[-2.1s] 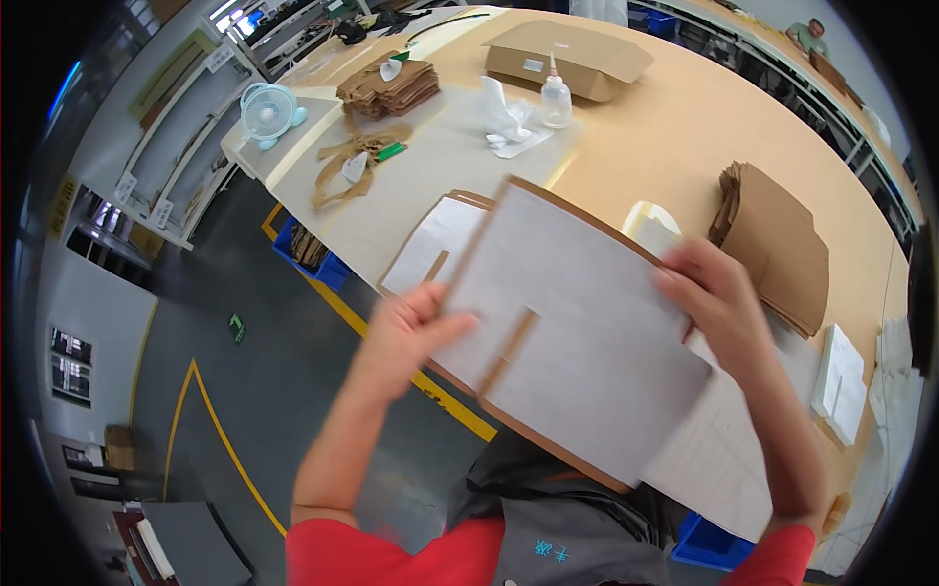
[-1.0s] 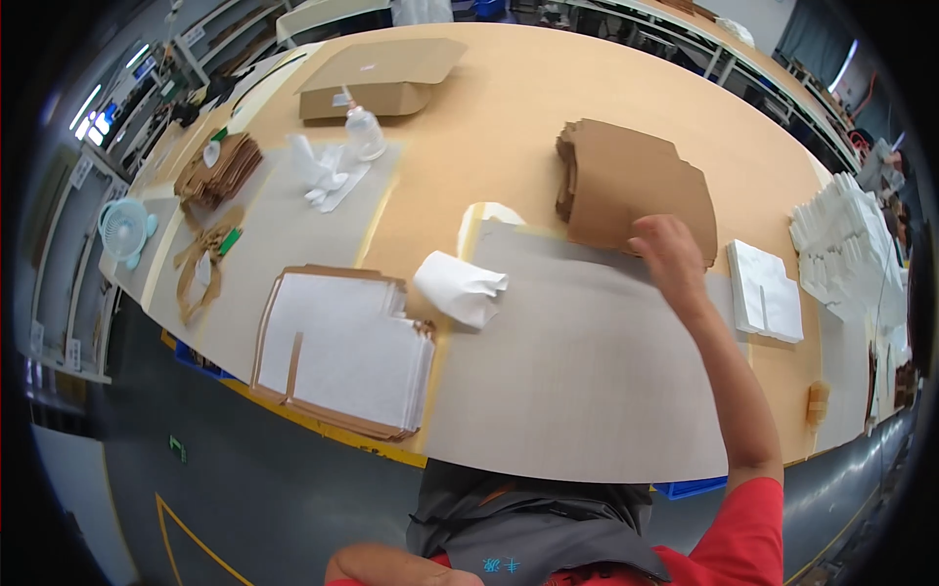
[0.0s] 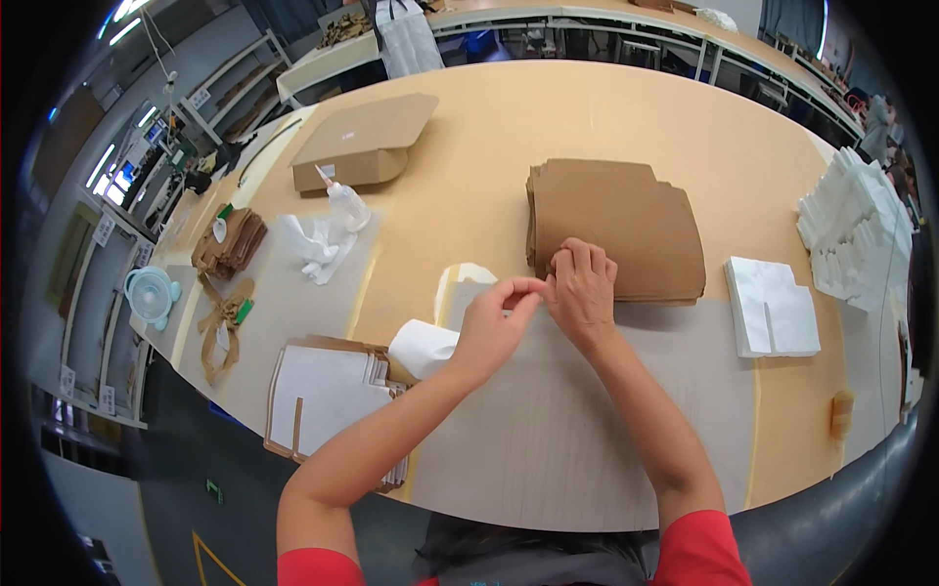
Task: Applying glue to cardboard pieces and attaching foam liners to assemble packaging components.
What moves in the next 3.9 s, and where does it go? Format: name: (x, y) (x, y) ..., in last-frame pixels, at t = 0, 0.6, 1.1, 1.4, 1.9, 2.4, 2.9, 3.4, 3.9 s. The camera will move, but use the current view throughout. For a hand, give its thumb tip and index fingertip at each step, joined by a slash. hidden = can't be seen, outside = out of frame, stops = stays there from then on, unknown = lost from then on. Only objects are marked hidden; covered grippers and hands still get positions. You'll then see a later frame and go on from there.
notched brown cardboard piece: (613, 229) (633, 220) (623, 399) (601, 458) stops
amber glue squeeze bottle: (841, 413) (841, 413) (841, 413) (841, 413) (841, 413) (841, 413) (841, 413) (869, 421) (853, 414)
left hand: (536, 299)/(539, 293) (605, 211)/(592, 217) (550, 405)/(540, 333) (540, 455)/(542, 433) (544, 448)/(540, 426) (570, 476)/(584, 434) (580, 498)/(591, 446) (644, 498)/(662, 446) (596, 509)/(601, 445)
right hand: (554, 277)/(557, 262) (612, 271)/(636, 243) (718, 379)/(703, 364) (672, 442)/(689, 448) (670, 447)/(690, 455) (669, 451)/(691, 457) (787, 402)/(815, 384) (866, 398)/(863, 394) (859, 429)/(846, 393)

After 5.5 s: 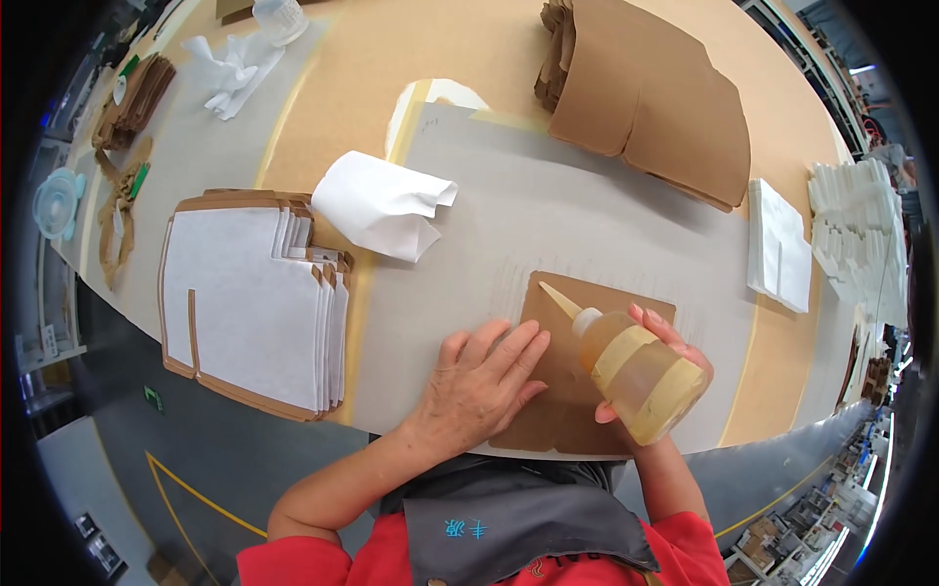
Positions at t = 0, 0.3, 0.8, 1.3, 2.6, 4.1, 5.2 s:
amber glue squeeze bottle: (637, 372) (625, 379) (652, 388) (692, 398) (733, 421) (711, 484) (708, 436)
right hand: (576, 419)/(655, 331) (567, 431)/(660, 354) (589, 445)/(684, 365) (631, 427)/(718, 384) (716, 448)/(749, 395) (703, 505)/(724, 458) (706, 469)/(718, 387)

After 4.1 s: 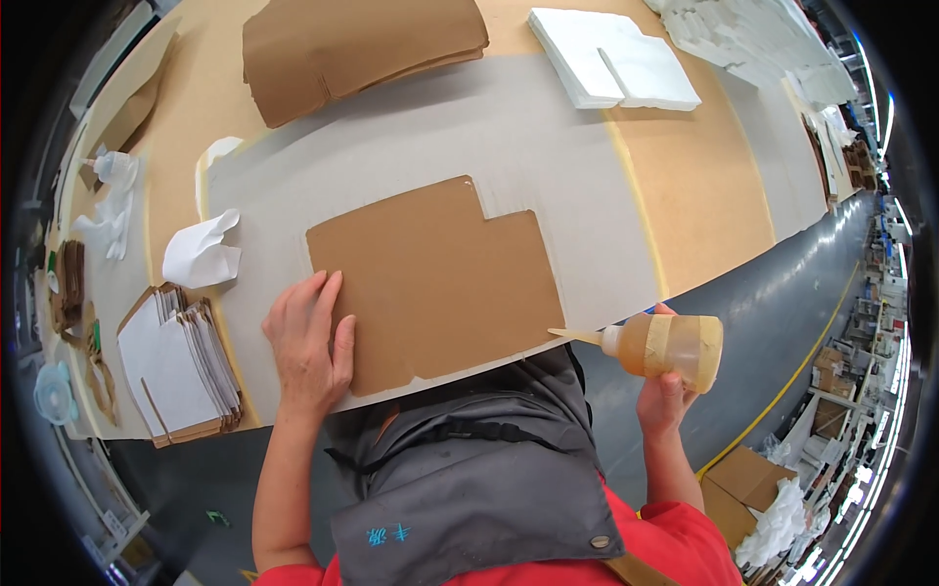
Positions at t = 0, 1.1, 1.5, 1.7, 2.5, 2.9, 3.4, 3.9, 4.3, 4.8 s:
amber glue squeeze bottle: (665, 347) (583, 283) (519, 303) (538, 298) (551, 335) (625, 229) (520, 241) (524, 304) (502, 326) (497, 253)
left hand: (341, 321)/(334, 277) (354, 337)/(348, 309) (358, 336)/(351, 308) (360, 337)/(351, 308) (356, 332)/(348, 305) (334, 348)/(326, 322) (329, 347)/(322, 325) stops
right hand: (667, 378)/(683, 309) (581, 331)/(586, 227) (485, 385)/(536, 244) (499, 365)/(548, 236) (539, 383)/(555, 272) (653, 249)/(614, 195) (518, 263)/(526, 196) (524, 334)/(529, 246) (500, 370)/(504, 272) (524, 240)/(480, 220)

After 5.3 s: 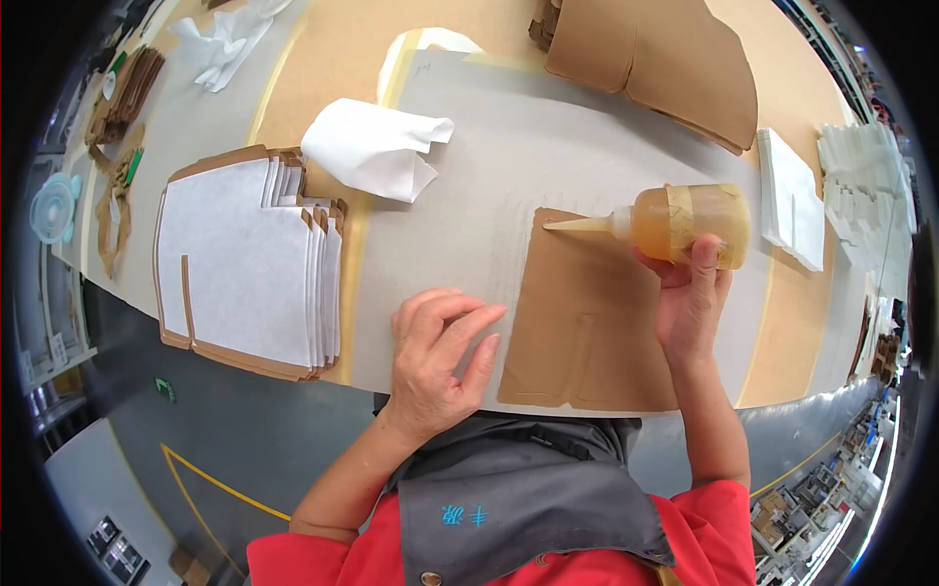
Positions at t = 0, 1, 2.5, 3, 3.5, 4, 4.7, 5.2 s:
amber glue squeeze bottle: (685, 224) (792, 333) (807, 348) stops
notched white foam liner: (794, 199) (794, 199) (799, 208) (799, 207) (804, 208) (804, 211) (878, 310) hidden
left hand: (488, 338)/(498, 310) (504, 401)/(527, 373) (690, 322)/(715, 333) (742, 202)/(755, 179) (725, 186)/(747, 173) (737, 187)/(755, 185) (742, 201)/(766, 208) (908, 262)/(872, 209)
right hand: (714, 236)/(685, 205) (815, 341)/(791, 310) (761, 175)/(763, 178) (761, 174)/(760, 181) (778, 169)/(772, 175) (768, 150)/(771, 166) (903, 315)/(901, 307) unknown

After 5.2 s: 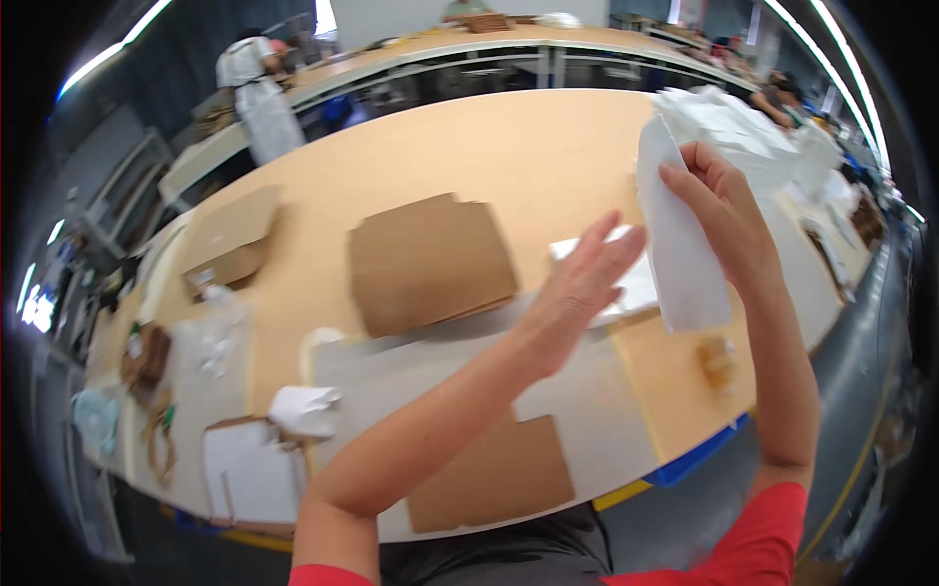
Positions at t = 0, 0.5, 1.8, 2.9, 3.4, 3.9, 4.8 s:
notched white foam liner: (679, 234) (407, 340) (466, 502) (478, 487) (478, 471) stops
left hand: (624, 231)/(610, 225) (412, 365)/(435, 326) (401, 520)/(412, 513) (402, 508)/(405, 482) (418, 479)/(417, 454) (422, 473)/(423, 448) (425, 472)/(425, 448)
right hand: (667, 165)/(660, 173) (561, 303)/(550, 282) (550, 486)/(544, 481) (555, 480)/(550, 472) (562, 452)/(555, 453) stops

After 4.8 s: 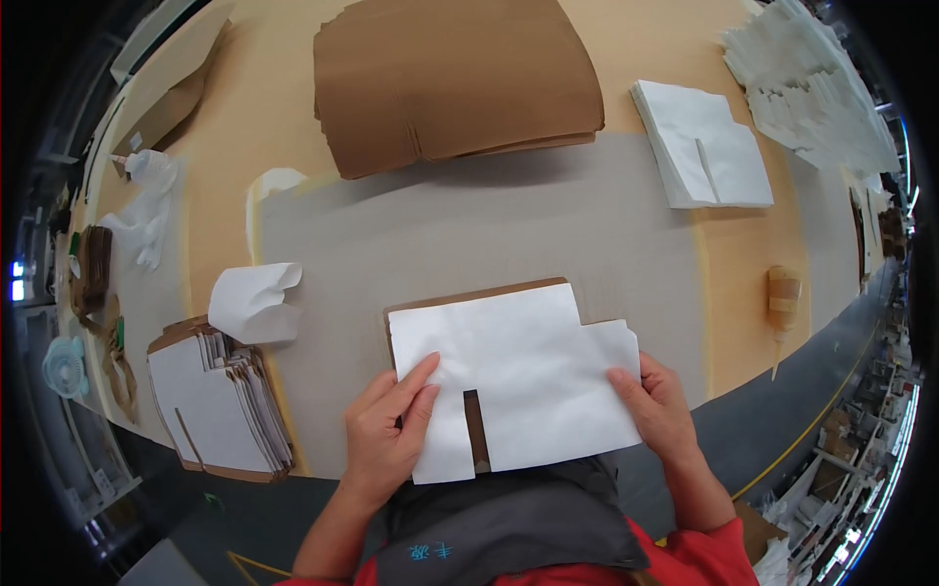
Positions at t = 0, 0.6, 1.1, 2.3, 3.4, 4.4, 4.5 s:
left hand: (431, 390)/(432, 355) (439, 387)/(435, 351) (434, 388)/(429, 355) (442, 435)/(424, 386) (443, 431)/(452, 406) (504, 446)/(539, 421) (503, 441)/(540, 414)
right hand: (613, 370)/(599, 362) (618, 367)/(604, 358) (611, 369)/(598, 360) (619, 369)/(606, 360) (626, 380)/(627, 367) (605, 393)/(634, 362) (604, 393)/(637, 356)

